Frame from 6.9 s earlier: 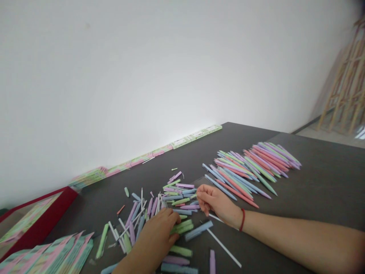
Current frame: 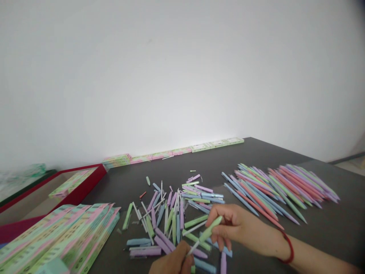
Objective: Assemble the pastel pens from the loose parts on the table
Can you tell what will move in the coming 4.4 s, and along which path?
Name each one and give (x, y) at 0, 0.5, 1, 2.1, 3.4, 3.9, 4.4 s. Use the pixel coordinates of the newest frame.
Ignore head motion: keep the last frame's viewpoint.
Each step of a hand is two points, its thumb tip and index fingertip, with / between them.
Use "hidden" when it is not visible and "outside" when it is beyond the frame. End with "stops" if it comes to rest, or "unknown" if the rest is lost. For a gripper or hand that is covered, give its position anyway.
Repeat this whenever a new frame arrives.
green pen front section: (211, 228) (210, 230) (211, 232) (212, 225) (213, 220) (211, 230) (213, 248)
right hand: (211, 231)/(210, 231) (208, 233)/(208, 231) (211, 234)/(211, 234) (213, 218)/(213, 225) (214, 215)/(214, 221) (210, 228)/(208, 232) (207, 261)/(205, 259)

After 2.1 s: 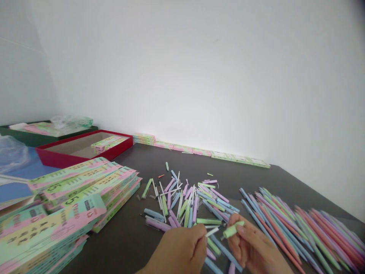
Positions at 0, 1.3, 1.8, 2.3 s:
green pen front section: (233, 229) (232, 226) (230, 234) (225, 251)
right hand: (237, 223)/(232, 230) (236, 221)/(234, 227) (231, 231)/(225, 234) (217, 259)/(213, 257)

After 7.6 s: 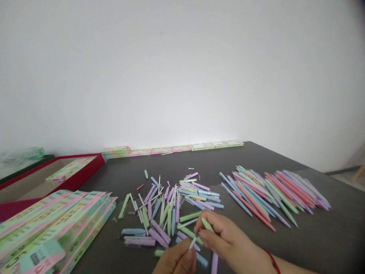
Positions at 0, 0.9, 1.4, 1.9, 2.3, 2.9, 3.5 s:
green pen front section: (208, 225) (216, 215) (219, 216) (214, 230) (204, 241) (209, 236) (206, 244)
green pen barrel: hidden hidden outside outside outside (197, 253) (186, 254)
white pen refill: (193, 243) (202, 248) (208, 252) (207, 256) (197, 260) hidden hidden
right hand: (200, 229)/(201, 233) (211, 199)/(209, 210) (214, 204)/(213, 211) (215, 207)/(208, 225) (203, 222)/(200, 240) (197, 240)/(195, 251) (201, 257)/(198, 253)

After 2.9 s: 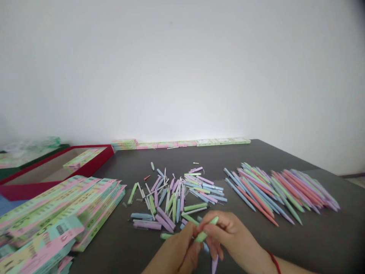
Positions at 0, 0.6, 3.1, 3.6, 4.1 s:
green pen front section: (212, 224) (209, 231) (208, 213) (196, 186) (197, 174)
green pen barrel: (200, 238) (189, 239) hidden hidden (169, 223)
white pen refill: hidden hidden hidden (186, 206) (200, 199)
left hand: (204, 242)/(203, 249) (181, 245)/(187, 244) unknown
right hand: (200, 226)/(198, 236) (204, 241)/(201, 238) (202, 199)/(199, 209) (189, 189)/(191, 200) (189, 181)/(188, 195)

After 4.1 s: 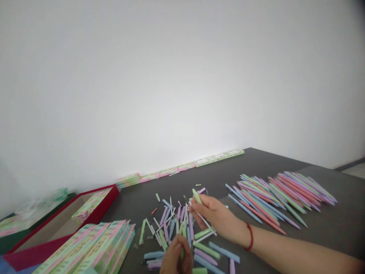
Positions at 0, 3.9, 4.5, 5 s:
green pen front section: (197, 198) (177, 235) (179, 235) (180, 235)
green pen barrel: (182, 253) outside outside outside
white pen refill: (204, 221) (192, 243) (192, 247) (195, 248)
left hand: (179, 235)/(187, 245) (176, 241)/(177, 235) (177, 243)/(176, 245) (179, 241)/(179, 242)
right hand: (191, 206)/(194, 219) (195, 256)/(190, 249) (191, 249)/(189, 244) (195, 253)/(191, 245)

